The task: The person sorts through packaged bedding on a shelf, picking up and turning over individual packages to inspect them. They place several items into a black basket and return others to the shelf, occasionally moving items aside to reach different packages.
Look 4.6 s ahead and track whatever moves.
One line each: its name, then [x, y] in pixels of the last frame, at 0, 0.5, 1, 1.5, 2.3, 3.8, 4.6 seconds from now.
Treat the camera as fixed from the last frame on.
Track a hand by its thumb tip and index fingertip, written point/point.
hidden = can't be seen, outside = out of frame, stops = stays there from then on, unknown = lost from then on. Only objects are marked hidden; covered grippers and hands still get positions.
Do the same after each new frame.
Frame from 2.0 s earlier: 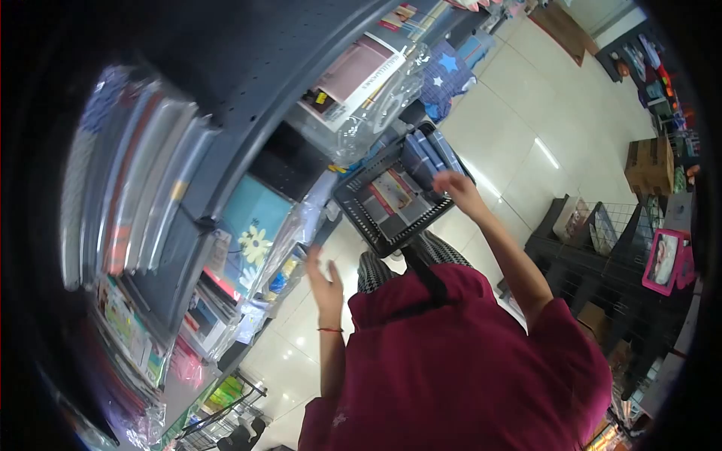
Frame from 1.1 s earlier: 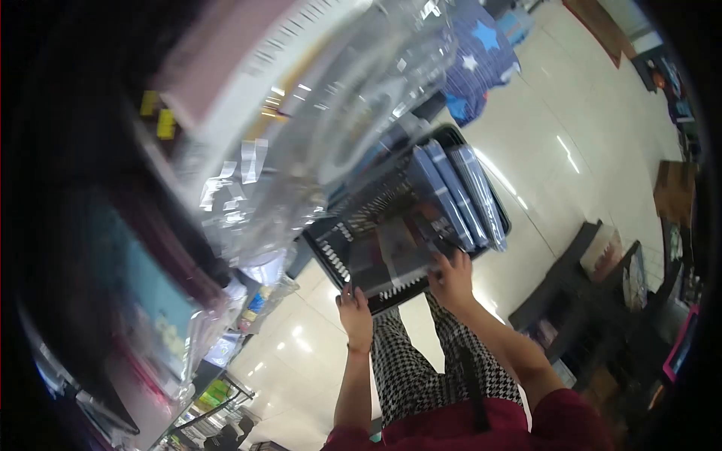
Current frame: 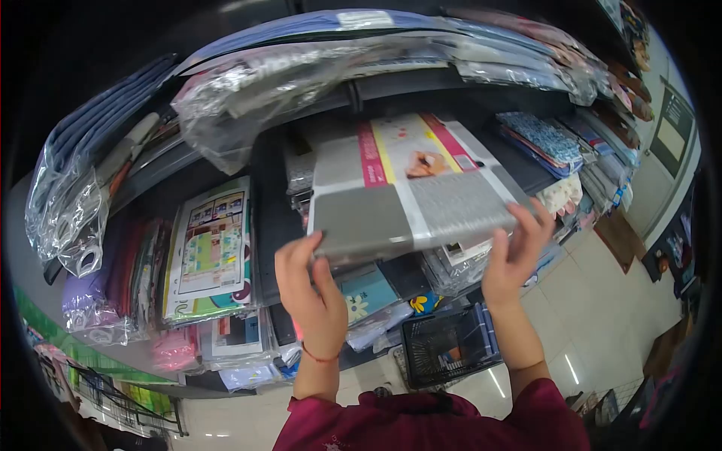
gray and white bedding package with pink label: [412, 186] [347, 144] [359, 145] stops
blue bedding package with thin white grid: [500, 324] [500, 324] [500, 324] [500, 324] [510, 323] [452, 164] [439, 159]
left hand: [320, 259]/[320, 234] [293, 168]/[292, 158] [361, 283]/[356, 268] [550, 326]/[551, 326] [510, 333]/[509, 320] [454, 196]/[448, 185] [484, 335]/[487, 325]
right hand: [499, 230]/[512, 205] [402, 151]/[408, 129] [461, 272]/[465, 252] [494, 415]/[494, 413] [517, 350]/[520, 338] [493, 182]/[493, 164] [499, 345]/[504, 334]

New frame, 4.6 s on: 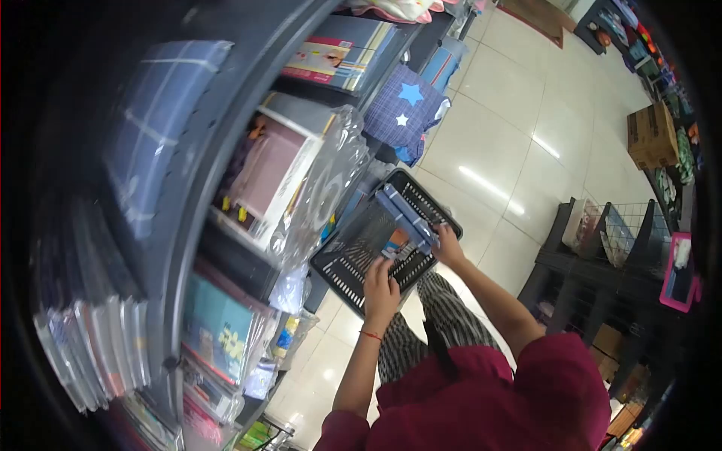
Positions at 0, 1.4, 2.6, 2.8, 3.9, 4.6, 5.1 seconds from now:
blue bedding package with wide plaid lines: [402, 221] [170, 168] [105, 137] [103, 152] [121, 185] stops
blue plaid bedding package with yellow stripe and pink label: [412, 214] [412, 214] [412, 214] [412, 214] [407, 240] [77, 312] [69, 169]
left hand: [392, 278]/[389, 263] [225, 412]/[137, 359] [121, 237]/[99, 229] [122, 231]/[98, 228] [382, 296]/[350, 280] outside [106, 246]/[85, 235]
right hand: [434, 244]/[435, 225] [397, 131]/[275, 72] [169, 106]/[141, 77] [169, 102]/[143, 70] [441, 266]/[437, 244] [526, 302]/[590, 305] [169, 85]/[120, 80]

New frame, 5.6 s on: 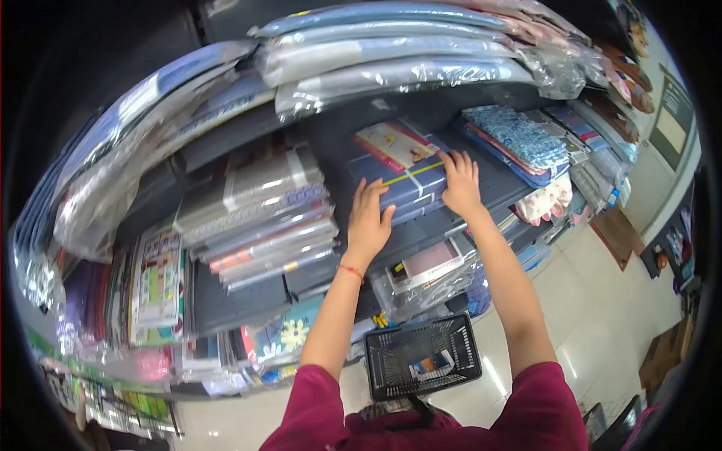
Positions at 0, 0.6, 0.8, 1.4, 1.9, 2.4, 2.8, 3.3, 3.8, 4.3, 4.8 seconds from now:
gray and white bedding package with pink label: [248, 186] [248, 186] [248, 186] [248, 186] [248, 186] [248, 186] [248, 186] [248, 186] [248, 186] [248, 186] [229, 192]
blue plaid bedding package with yellow stripe and pink label: [399, 161] [397, 179] stops
left hand: [390, 207]/[384, 190] [336, 409]/[335, 397] [354, 387]/[362, 381] [222, 367]/[215, 360] [150, 405]/[147, 406] outside outside unknown
right hand: [454, 186]/[444, 154] [448, 403]/[448, 399] [443, 394]/[440, 386] [353, 428]/[352, 422] [242, 269]/[224, 250] [235, 218]/[228, 193] [236, 219]/[230, 194] [238, 222]/[228, 194] [239, 224]/[228, 194] [239, 224]/[227, 194] [253, 218]/[247, 180]

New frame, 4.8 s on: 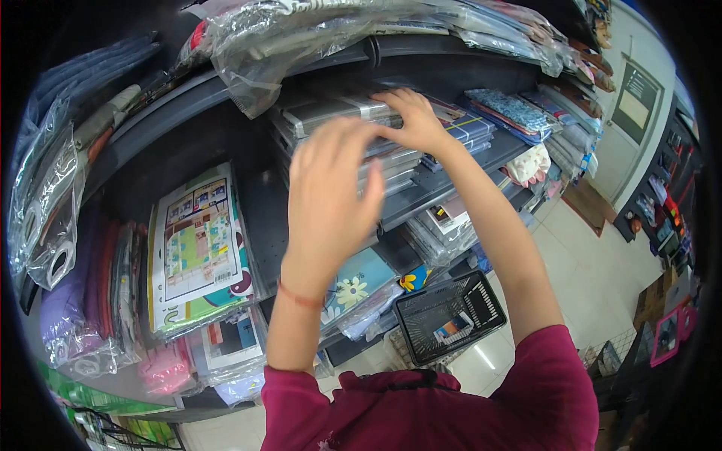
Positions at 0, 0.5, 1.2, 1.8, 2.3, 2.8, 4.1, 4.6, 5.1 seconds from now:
gray and white bedding package with pink label: [338, 113] [358, 119] [477, 304] [443, 335] [445, 319] [458, 343] stops
gray and purple patterned bedding package: [346, 134] [346, 134] [346, 134] [346, 134] [346, 134] [346, 134] [455, 327] [443, 334] [456, 337]
left hand: [365, 168]/[369, 136] [339, 166]/[353, 141] [464, 342]/[477, 328] [432, 354]/[436, 344] [443, 341]/[444, 328] [339, 152]/[340, 127] [435, 346]/[440, 336] [432, 354]/[431, 342] [357, 232]/[366, 213]
right hand: [376, 130]/[376, 96] [414, 142]/[406, 118] [509, 334]/[508, 319] [459, 345]/[455, 338] [463, 338]/[459, 331] [414, 141]/[414, 111] [474, 333]/[470, 324] [458, 341]/[456, 331] [442, 221]/[435, 211]

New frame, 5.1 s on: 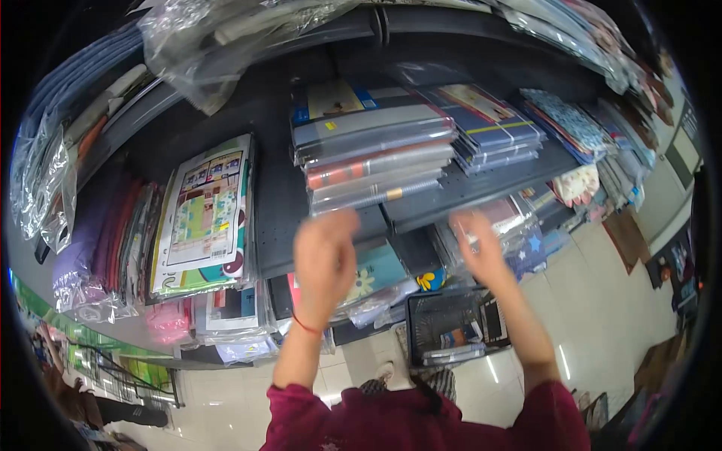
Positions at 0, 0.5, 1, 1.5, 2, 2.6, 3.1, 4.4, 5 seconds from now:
gray striped bedding package with blue label: [367, 116] [376, 141] [473, 343] [457, 337] [446, 342] [451, 345] stops
blue checked bedding package with red edge: [378, 152] [378, 152] [378, 152] [378, 152] [378, 152] [378, 152] [390, 161] [446, 331] [449, 339]
left hand: [347, 239]/[358, 223] [323, 192]/[327, 164] [452, 402]/[468, 405] [433, 352]/[441, 341] [424, 354]/[431, 341] [347, 214]/[356, 199] [346, 218]/[359, 200] [422, 346]/[428, 336] [393, 317]/[402, 302]
right hand: [460, 238]/[454, 225] [426, 173]/[420, 146] [527, 372]/[532, 368] [475, 347]/[473, 338] [458, 347]/[458, 338] [459, 213]/[459, 190] [451, 196]/[451, 174] [460, 339]/[461, 332] [463, 326]/[460, 313]

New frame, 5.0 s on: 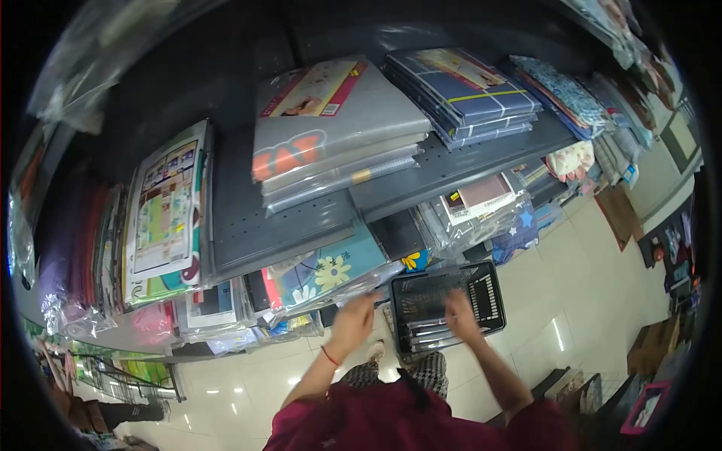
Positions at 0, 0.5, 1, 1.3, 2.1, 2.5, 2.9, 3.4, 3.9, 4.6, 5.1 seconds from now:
gray bedding package with coral print and pink label: [333, 116] [325, 120] [428, 306] [456, 322] [430, 309] [441, 325] stops
gray bedding package with coral flower logo: [341, 165] [341, 165] [341, 165] [341, 165] [341, 165] [341, 165] [330, 125] [377, 264] [493, 311] [437, 302] [445, 329]
left hand: [370, 312]/[379, 296] [278, 189]/[280, 161] [404, 416]/[423, 412] [432, 364]/[447, 351] [406, 343]/[404, 325] [359, 302]/[369, 287] [307, 193]/[296, 157] [442, 419]/[466, 419] [472, 365]/[499, 351] [423, 323]/[423, 315] [346, 256]/[353, 235]
right hand: [449, 314]/[446, 301] [389, 158]/[374, 123] [502, 347]/[510, 344] [502, 353]/[506, 340] [443, 324]/[447, 306] [432, 293]/[427, 286] [343, 175]/[332, 139] [461, 306]/[443, 297] [505, 350]/[507, 334] [440, 314]/[439, 304] [414, 227]/[408, 213]

